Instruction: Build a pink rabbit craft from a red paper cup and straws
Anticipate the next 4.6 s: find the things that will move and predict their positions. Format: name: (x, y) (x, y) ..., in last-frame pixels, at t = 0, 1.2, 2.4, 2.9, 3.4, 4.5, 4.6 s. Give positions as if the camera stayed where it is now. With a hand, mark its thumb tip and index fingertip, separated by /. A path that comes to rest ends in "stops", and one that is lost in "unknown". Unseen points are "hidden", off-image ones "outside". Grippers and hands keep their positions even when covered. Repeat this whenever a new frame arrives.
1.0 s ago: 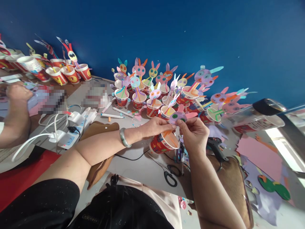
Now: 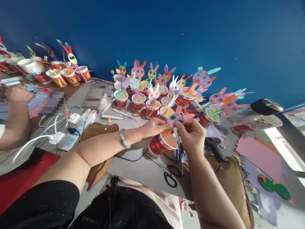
red paper cup with pink rabbit head: (163, 142) (162, 141) (162, 140) (163, 141) (162, 129) (159, 121) (160, 120)
left hand: (178, 126)/(169, 132) (177, 127)/(171, 133) (179, 127)/(167, 132) (177, 133)/(171, 134) (168, 114)/(166, 119) (164, 105)/(163, 109) (163, 105)/(163, 108)
right hand: (172, 121)/(181, 127) (173, 123)/(175, 125) (176, 121)/(180, 128) (169, 124)/(171, 122) (178, 121)/(177, 120) (173, 123)/(176, 124) (188, 120)/(192, 125)

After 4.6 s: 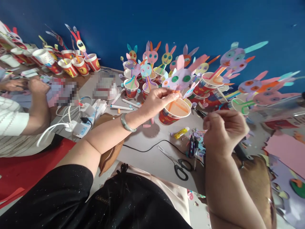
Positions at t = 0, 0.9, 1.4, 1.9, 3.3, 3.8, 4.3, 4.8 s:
red paper cup with pink rabbit head: (175, 111) (173, 107) (173, 105) (172, 106) (171, 110) (174, 118) stops
small purple paper circle: hidden hidden hidden (204, 131) hidden hidden (201, 113) (195, 118)
left hand: (180, 94)/(179, 98) (175, 85)/(174, 85) (176, 84)/(176, 89) (177, 87)/(175, 92) (178, 90)/(175, 94) (183, 102)/(181, 105) (181, 100)/(179, 102) (182, 102)/(179, 105)
right hand: (210, 111)/(214, 117) (175, 133)/(173, 136) (188, 127)/(188, 129) (198, 131)/(200, 137) (223, 115)/(227, 115) (207, 113)/(204, 113) (201, 115)/(208, 113) (195, 116)/(198, 117)

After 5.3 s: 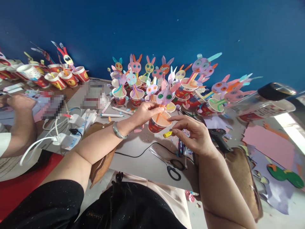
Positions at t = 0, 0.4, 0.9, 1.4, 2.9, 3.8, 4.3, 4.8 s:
red paper cup with pink rabbit head: (159, 122) (160, 124) (162, 129) (163, 132) (154, 118) stops
black hot glue gun: (218, 137) (218, 137) (218, 137) (218, 137) (218, 137) (210, 136) (213, 137) (234, 132)
left hand: (165, 108)/(164, 111) (168, 111)/(165, 113) (172, 119)/(168, 116) (173, 120)/(169, 118) (162, 102)/(158, 103) (161, 103)/(160, 104) (161, 105)/(159, 105) (161, 106)/(158, 105)
right hand: (172, 130)/(173, 132) (176, 126)/(176, 126) (177, 117)/(179, 119) (175, 121)/(173, 122) (156, 130)/(158, 130) (204, 130)/(209, 133) (209, 140)/(221, 140) (227, 138)/(237, 136)

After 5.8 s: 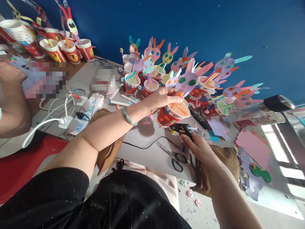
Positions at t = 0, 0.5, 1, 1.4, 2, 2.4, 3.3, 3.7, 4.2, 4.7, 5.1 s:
red paper cup with pink rabbit head: (173, 112) (173, 113) (173, 113) (173, 113) (173, 113) (174, 114) (173, 114) (173, 114) (172, 115) (171, 119) (173, 124)
black hot glue gun: (183, 130) (182, 130) (181, 130) (181, 130) (181, 130) (182, 130) (187, 130) (189, 130) (191, 130) (214, 130) (219, 128)
left hand: (185, 98)/(182, 98) (185, 98)/(182, 98) (185, 98)/(182, 98) (185, 99)/(183, 98) (185, 99)/(182, 98) (185, 99)/(182, 98) (185, 100)/(184, 99) (185, 101)/(183, 100) (186, 102)/(183, 102) (186, 109)/(180, 108) (191, 115)/(186, 112)
right hand: (180, 133)/(185, 141) (179, 133)/(185, 143) (178, 132)/(185, 143) (178, 132)/(184, 142) (178, 133)/(184, 142) (179, 133)/(186, 142) (185, 131)/(184, 138) (188, 131)/(186, 139) (190, 131)/(187, 140) (212, 132)/(205, 137) (220, 131)/(205, 136)

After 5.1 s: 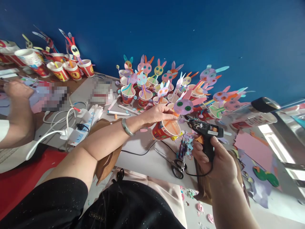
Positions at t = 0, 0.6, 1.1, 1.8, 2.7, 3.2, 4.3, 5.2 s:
red paper cup with pink rabbit head: (166, 130) (168, 130) (166, 130) (166, 129) (169, 132) (170, 134) (171, 133) (173, 137)
black hot glue gun: (206, 131) (202, 129) (200, 129) (221, 130) (217, 138) stops
small purple paper circle: hidden hidden hidden (176, 116) (180, 120) (181, 122) (193, 123) (194, 120)
left hand: (182, 120)/(177, 119) (181, 120)/(178, 117) (177, 119)/(176, 120) (176, 115)/(169, 117) (180, 120)/(176, 121) (185, 123)/(178, 123) (185, 122)/(179, 121) (184, 134)/(181, 126)
right hand: (209, 134)/(198, 140) (206, 132)/(194, 137) (204, 132)/(192, 137) (221, 136)/(214, 133) (193, 130)/(191, 127) (182, 125)/(185, 127) (194, 120)/(194, 125) (195, 120)/(195, 124)

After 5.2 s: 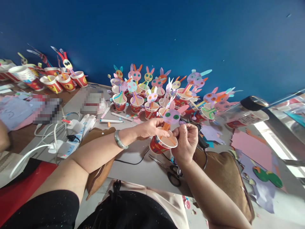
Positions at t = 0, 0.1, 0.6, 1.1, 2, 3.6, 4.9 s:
red paper cup with pink rabbit head: (163, 142) (162, 142) (164, 138) (166, 142) (166, 138) (157, 128) (159, 130)
left hand: (173, 138)/(171, 130) (171, 140)/(171, 129) (172, 131)/(167, 123) (176, 137)/(174, 129) (174, 133)/(171, 126) (167, 129)/(168, 118) (167, 132)/(169, 123)
right hand: (183, 123)/(184, 128) (183, 123)/(184, 128) (186, 126)/(187, 129) (186, 126)/(187, 129) (184, 126)/(185, 129) (181, 124)/(183, 128) (176, 133)/(177, 135)

